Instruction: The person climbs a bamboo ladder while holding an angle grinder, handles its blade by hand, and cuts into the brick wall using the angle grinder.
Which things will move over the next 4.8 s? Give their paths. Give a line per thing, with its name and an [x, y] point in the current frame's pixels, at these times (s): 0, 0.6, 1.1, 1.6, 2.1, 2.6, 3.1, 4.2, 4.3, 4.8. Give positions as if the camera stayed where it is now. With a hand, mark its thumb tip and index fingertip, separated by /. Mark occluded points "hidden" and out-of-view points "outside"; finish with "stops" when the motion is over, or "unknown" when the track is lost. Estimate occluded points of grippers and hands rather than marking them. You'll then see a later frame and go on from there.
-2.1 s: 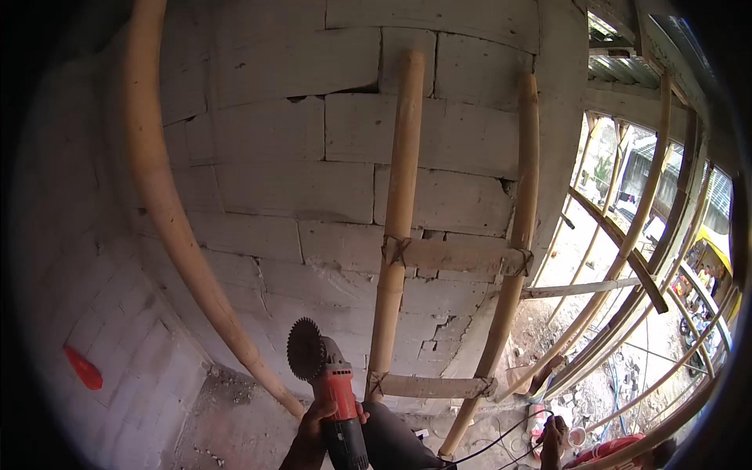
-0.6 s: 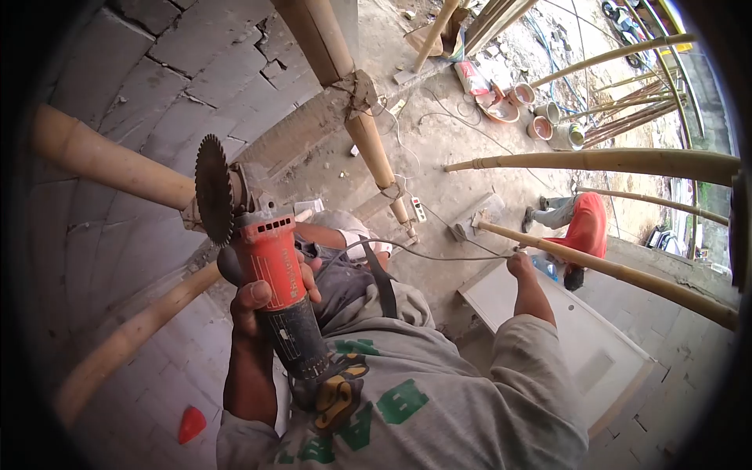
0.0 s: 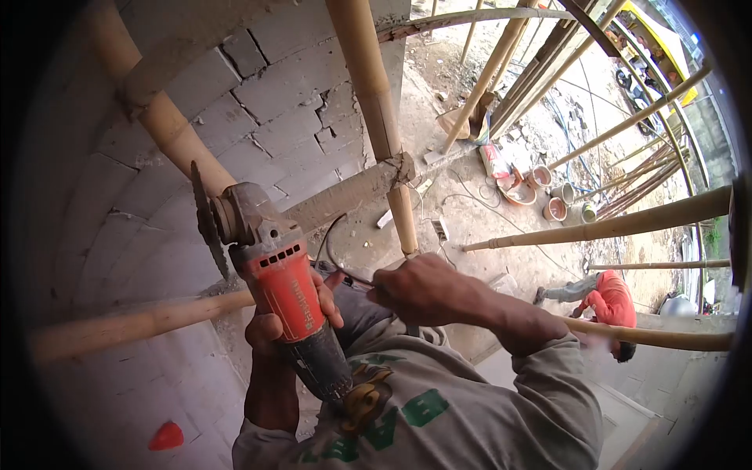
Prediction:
red and black angle grinder: [286, 296] [203, 354] [204, 351] [188, 362] [187, 390] [206, 393] [206, 388] [217, 380] stops
black power cord: [347, 273] [327, 306] [366, 277] [463, 217] [567, 231] [500, 110] [286, 73] [253, 254] [250, 263] [280, 272]
white power strip: [439, 229] [393, 256] [423, 189] [493, 172] [400, 64] [337, 270] [338, 175] [360, 270] [367, 276] [373, 265]
left hand: [272, 326]/[317, 272] [179, 373]/[210, 320] [179, 366]/[206, 322] [170, 379]/[189, 328] [176, 411]/[184, 364] [191, 408]/[203, 376] [195, 406]/[200, 371] [201, 392]/[213, 359] stops
right hand: [370, 297]/[391, 294] [401, 264]/[402, 261] [460, 214]/[463, 219] [642, 52]/[620, 52] unknown

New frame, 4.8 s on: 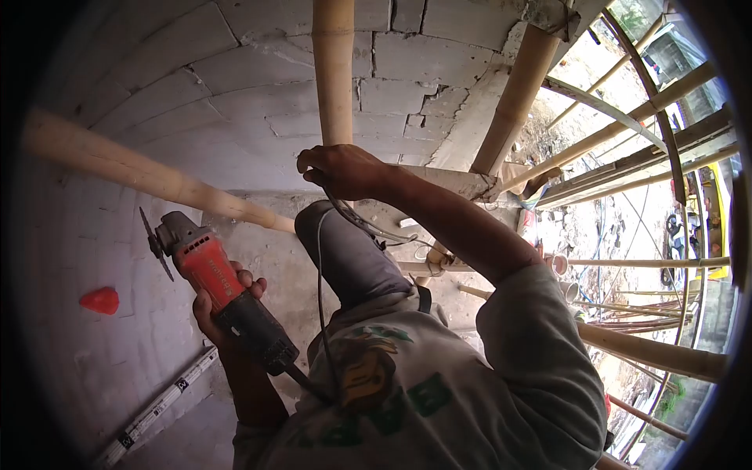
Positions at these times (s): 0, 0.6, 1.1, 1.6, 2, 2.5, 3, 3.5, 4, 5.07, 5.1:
red and black angle grinder: [216, 282] [222, 280] [221, 274] [245, 258] [271, 252] [246, 248] [264, 240] [214, 249] [200, 252] [178, 268] [177, 269]
black power cord: [347, 215] [322, 228] [359, 233] [295, 272] [303, 273] [345, 260] [393, 185] [376, 219] [391, 216] [374, 216] [374, 216]
white power strip: [438, 257] hidden hidden hidden hidden hidden [487, 215] hidden hidden hidden hidden
left hand: [195, 292]/[229, 261] [197, 282]/[228, 254] [198, 273]/[236, 257] [208, 258]/[256, 221] [233, 245]/[288, 231] [218, 250]/[255, 215] [239, 249]/[275, 211] [192, 260]/[219, 213] [171, 263]/[204, 212] [163, 290]/[195, 237] [162, 291]/[195, 238]
right hand: [306, 176]/[305, 170] [329, 197]/[329, 192] [351, 219]/[357, 220] [289, 231]/[302, 212] [304, 226]/[309, 220] [432, 272]/[435, 271] [505, 203]/[505, 199] [487, 211]/[488, 202] [490, 222]/[496, 215] [498, 200]/[509, 197] [497, 200]/[508, 199]

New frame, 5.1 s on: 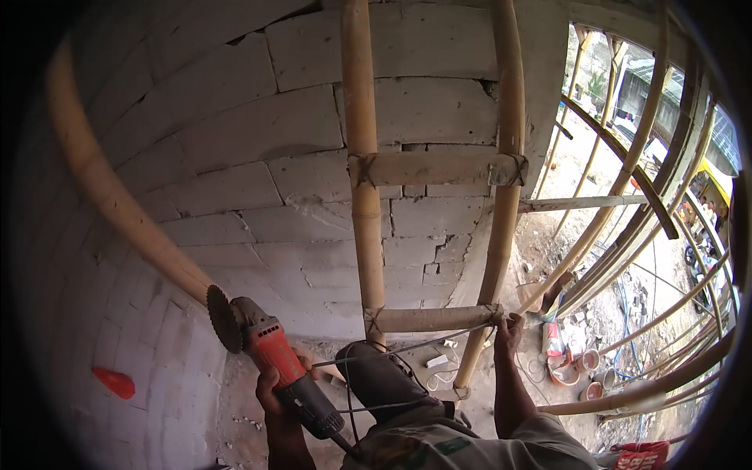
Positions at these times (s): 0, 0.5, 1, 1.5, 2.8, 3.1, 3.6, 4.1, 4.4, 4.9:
red and black angle grinder: [278, 362] [277, 364] [276, 363] [274, 365] [310, 345] [312, 318] [298, 324] [308, 319] [312, 319] [304, 316]
black power cord: [405, 348] [407, 348] [407, 347] [406, 348] [278, 422] stops
left hand: [268, 372]/[291, 346] [264, 370]/[286, 350] [263, 370]/[283, 350] [260, 369]/[282, 354] [302, 347]/[302, 322] [339, 369]/[316, 341] [317, 378]/[329, 361] [331, 367]/[333, 358] [328, 358]/[332, 354] [319, 357]/[324, 353]
right hand: [501, 318]/[510, 315] [502, 325]/[491, 327] [496, 330]/[495, 333] [479, 331]/[484, 333] [308, 359]/[304, 348] [299, 330]/[320, 319] [318, 304]/[289, 316] [330, 299]/[299, 312] [328, 298]/[305, 314] [296, 316]/[302, 318]

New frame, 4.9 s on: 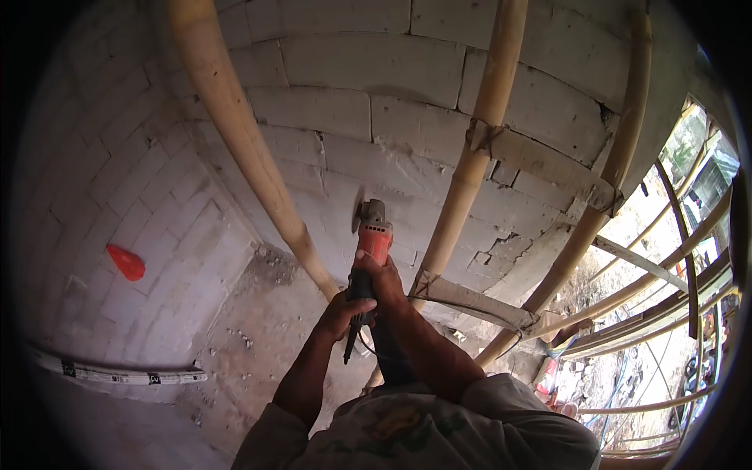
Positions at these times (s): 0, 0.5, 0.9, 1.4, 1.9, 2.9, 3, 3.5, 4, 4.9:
red and black angle grinder: [370, 255] [373, 248] [377, 244] [377, 241] [382, 230] [399, 255] [398, 256] [399, 260] [402, 263] [404, 272]
left hand: [371, 301]/[374, 299] [373, 296]/[375, 295] [379, 291]/[381, 289] [380, 288]/[385, 284] [388, 279]/[391, 274] [410, 308]/[393, 293] [409, 309]/[391, 294] [409, 314]/[389, 302] [408, 316]/[387, 304] [419, 325]/[384, 304]
right hand: [363, 252]/[365, 256] [361, 251]/[367, 249] [366, 245]/[371, 243] [370, 241]/[395, 229] [378, 229]/[401, 222] [397, 265]/[384, 265] [397, 266]/[382, 268] [398, 271]/[380, 275] [401, 275]/[381, 278] [408, 287]/[384, 280]

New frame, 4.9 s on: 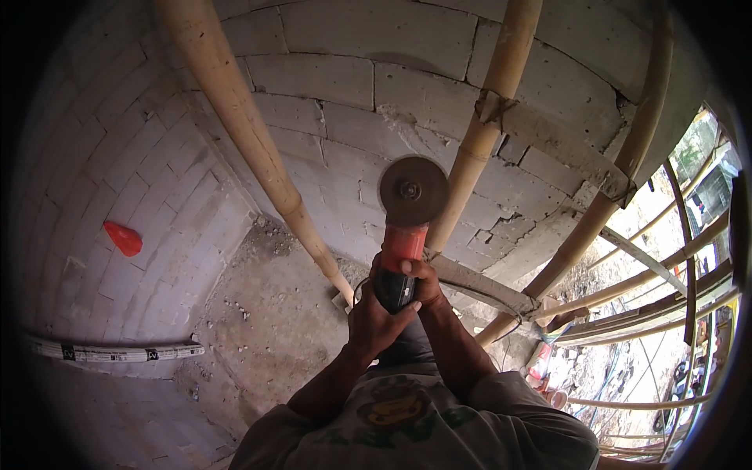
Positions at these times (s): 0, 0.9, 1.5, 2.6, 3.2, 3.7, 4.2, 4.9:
red and black angle grinder: [403, 248] [404, 255] [382, 269] [389, 258] [362, 274] [364, 279] [367, 272] [370, 269]
left hand: [416, 306]/[380, 281] [403, 302]/[379, 282] [382, 273]/[380, 244] [406, 239]/[358, 200] [367, 261]/[340, 227] [370, 270]/[344, 232] [374, 260]/[349, 221] [388, 262]/[353, 226]
right hand: [407, 265]/[381, 256] [413, 271]/[384, 263] [403, 277]/[361, 273] [407, 285]/[376, 284] [383, 282]/[383, 279] [371, 219]/[386, 218] [375, 215]/[384, 199] [388, 175]/[376, 196]

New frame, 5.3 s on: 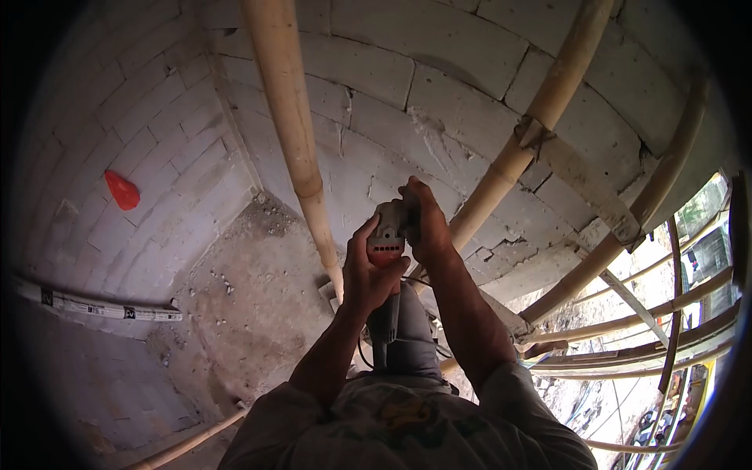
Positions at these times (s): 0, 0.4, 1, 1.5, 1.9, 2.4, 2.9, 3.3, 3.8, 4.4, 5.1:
red and black angle grinder: [384, 268] [383, 267] [372, 269] [369, 276] [371, 278] [368, 276] [369, 275] [374, 274] [373, 275] [380, 275] [380, 275]
left hand: [404, 261]/[372, 219] [402, 258]/[368, 216] [380, 251]/[356, 209] [373, 262]/[358, 220] [376, 265]/[360, 222] [376, 263]/[359, 223] [376, 262]/[363, 222] [384, 260]/[364, 221] [383, 260]/[363, 222] [402, 259]/[373, 217] [402, 260]/[372, 217]
right hand: [414, 180]/[399, 191] [404, 183]/[397, 184] [365, 237]/[375, 168] [382, 249]/[384, 187] [377, 247]/[398, 190] [391, 241]/[407, 200] [397, 244]/[394, 189] [400, 223]/[403, 212] [395, 231]/[402, 202] [414, 226]/[412, 199] [419, 221]/[408, 202]

